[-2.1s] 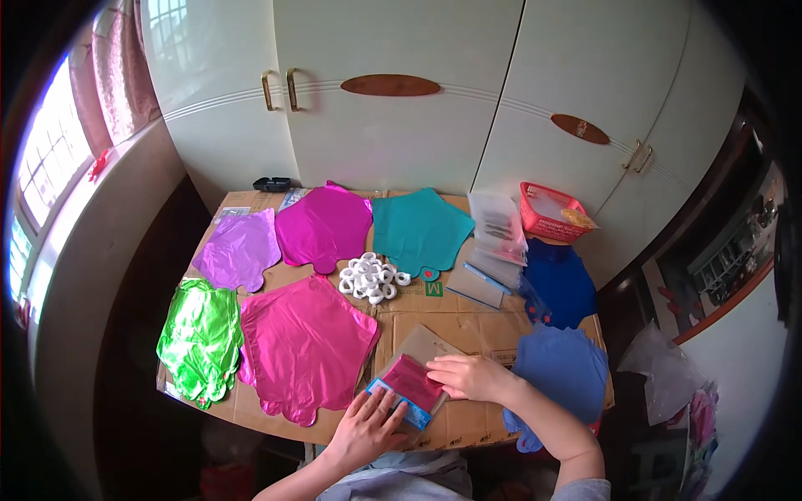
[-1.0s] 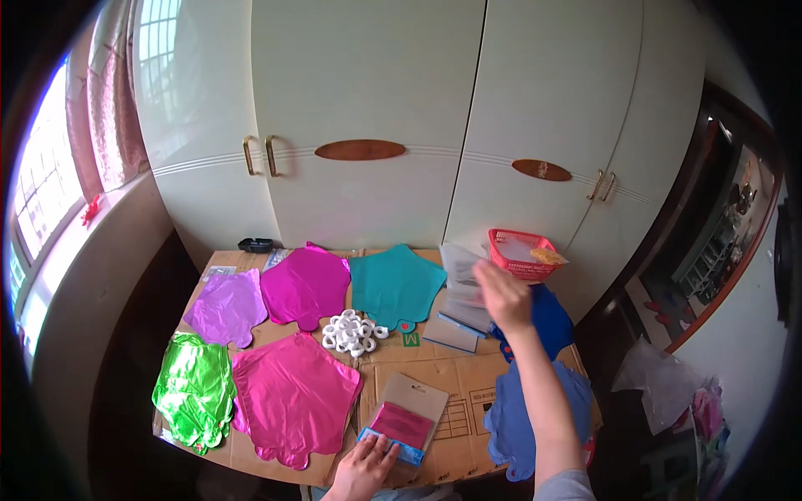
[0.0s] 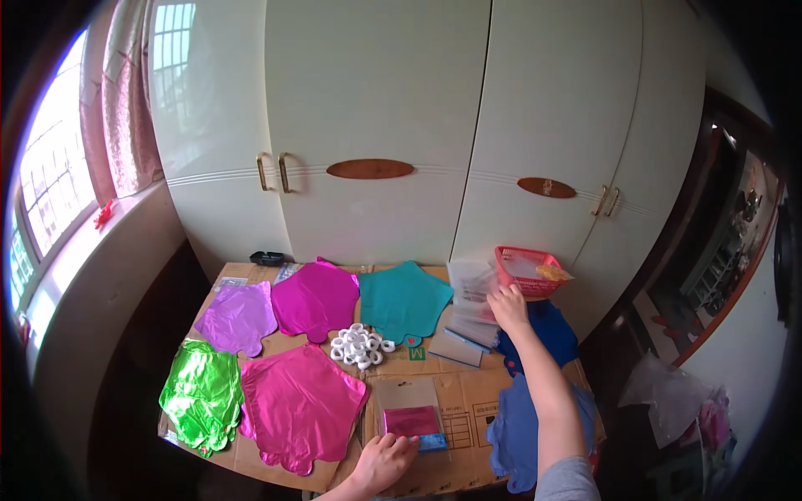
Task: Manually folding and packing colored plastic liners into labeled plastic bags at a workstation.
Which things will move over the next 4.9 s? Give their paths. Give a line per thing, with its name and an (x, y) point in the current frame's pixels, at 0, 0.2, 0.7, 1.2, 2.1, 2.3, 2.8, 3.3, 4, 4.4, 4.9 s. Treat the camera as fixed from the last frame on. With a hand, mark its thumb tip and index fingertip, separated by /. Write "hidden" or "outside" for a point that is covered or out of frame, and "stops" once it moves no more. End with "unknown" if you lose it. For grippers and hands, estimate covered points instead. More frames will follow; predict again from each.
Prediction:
thin clear plastic straw: hidden hidden (487, 318) (459, 390) (441, 429) (440, 421) (437, 415) stops
left hand: (407, 456)/(416, 441) (405, 455)/(415, 441) (406, 453)/(415, 437) (405, 449)/(403, 440) (405, 456)/(405, 446) (405, 457)/(407, 445) (403, 457)/(420, 435) (402, 458)/(418, 435) (437, 467)/(435, 462) stops
right hand: (493, 300)/(490, 297) (477, 303)/(476, 302) (480, 338)/(484, 335) (473, 420)/(470, 409) (437, 462)/(441, 451) (440, 475)/(441, 443) (439, 461)/(439, 443) (443, 452)/(439, 445) (446, 449)/(439, 442) (445, 450)/(438, 442) (451, 448)/(438, 441)

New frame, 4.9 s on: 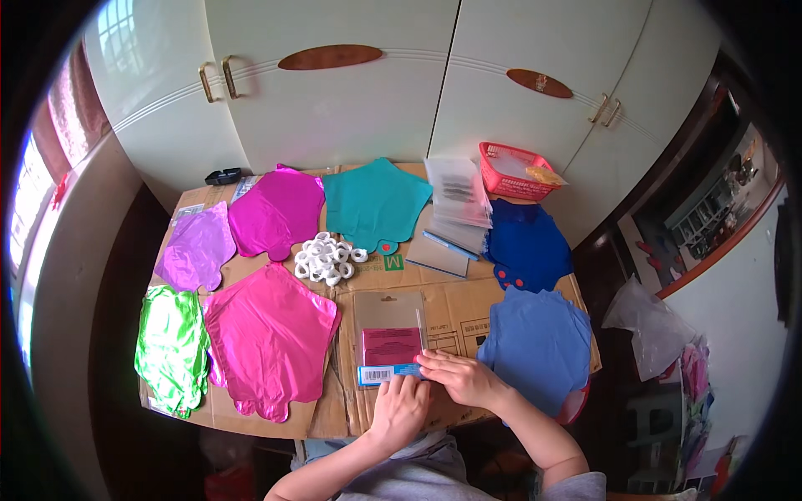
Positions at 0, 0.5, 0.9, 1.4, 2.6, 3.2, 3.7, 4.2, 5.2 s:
clear packing bag with blue label and folded liners: (390, 339) (390, 339) (391, 339) (392, 340) (391, 341) (439, 350) (597, 380) hidden hidden
thin clear plastic straw: (421, 329) (421, 329) (421, 329) (421, 329) (427, 332) (488, 357) hidden hidden hidden
thin adhesive backing strip: hidden hidden (407, 390) hidden hidden hidden (340, 397) (231, 448) hidden
left hand: (427, 396)/(424, 391) (422, 394)/(420, 390) (397, 401)/(392, 396) (356, 412)/(362, 395) (378, 376)/(363, 368) (396, 390)/(404, 388) (332, 404)/(342, 397) (219, 451)/(216, 451) (257, 476)/(258, 472)
right hand: (439, 375)/(424, 368) (437, 375)/(423, 369) (429, 395)/(425, 372) (425, 387)/(426, 373) (415, 375)/(422, 348) (473, 397)/(466, 395) (594, 384)/(594, 381) (608, 368)/(612, 361) (250, 390)/(254, 381)

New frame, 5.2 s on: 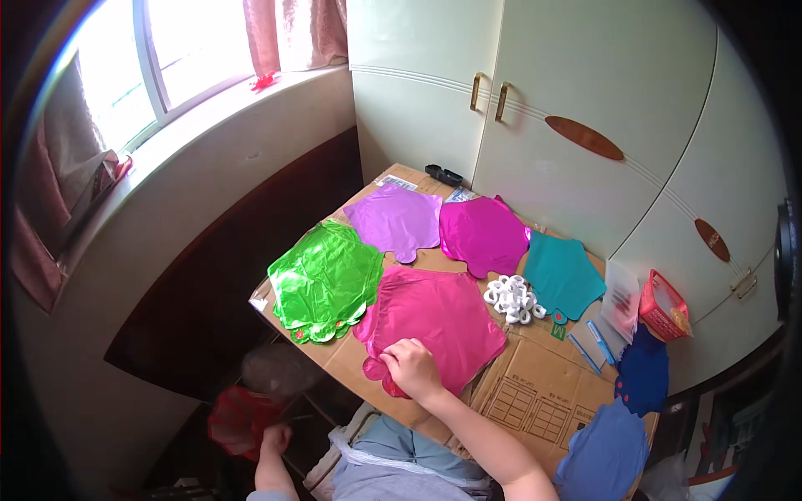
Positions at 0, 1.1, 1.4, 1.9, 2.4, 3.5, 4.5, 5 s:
pink star-shaped foil liner: (432, 323) (434, 324) (432, 323) (435, 322) (436, 323) (604, 353) (530, 401) (527, 397)
left hand: (285, 417)/(289, 415) (378, 360)/(384, 349) (379, 356)/(376, 348) (395, 355)/(390, 346) (395, 350)/(391, 339) (416, 371)/(427, 316) (479, 426)/(515, 401) (540, 475)/(570, 461)
right hand: (380, 359)/(388, 355) (386, 351)/(400, 342) (391, 346)/(396, 337) (412, 339)/(417, 325) (431, 342)/(438, 327) (625, 394)/(636, 377) (556, 475)/(574, 464) (602, 471)/(600, 474)

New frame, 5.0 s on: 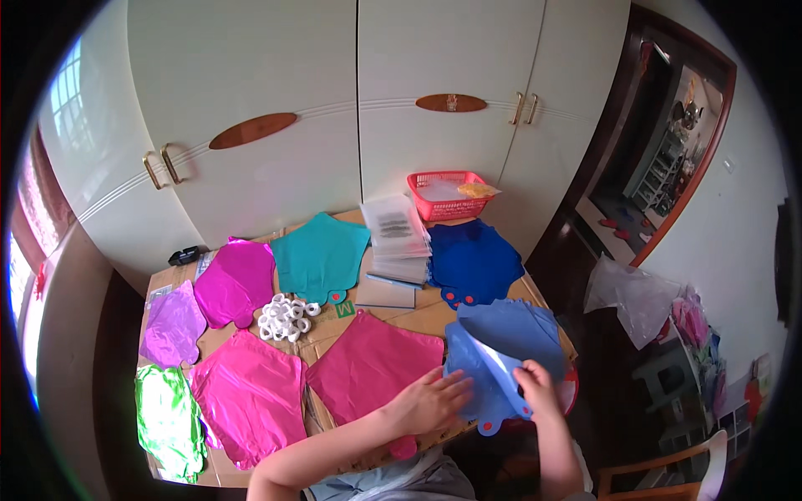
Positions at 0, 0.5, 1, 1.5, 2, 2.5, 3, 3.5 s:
light blue star-shaped foil liner: (510, 347) (566, 265) (482, 252) (481, 249) (543, 209) (352, 228) (324, 248) (324, 244)
dark blue star-shaped foil liner: (475, 262) (475, 262) (445, 279) (459, 275) (544, 214) (334, 226) (308, 257) (297, 256)
left hand: (457, 422)/(470, 390) (476, 417)/(485, 379) (474, 403)/(482, 367) (467, 320)/(460, 289) (468, 323)/(458, 291) (299, 295)/(290, 282) (276, 298)/(271, 286) (300, 279)/(302, 278)
right hand: (515, 368)/(517, 372) (589, 244)/(590, 233) (448, 282)/(453, 279) (470, 263)/(470, 265) (555, 194)/(550, 189) (313, 261)/(320, 260) (300, 281)/(304, 278) (306, 263)/(316, 266)

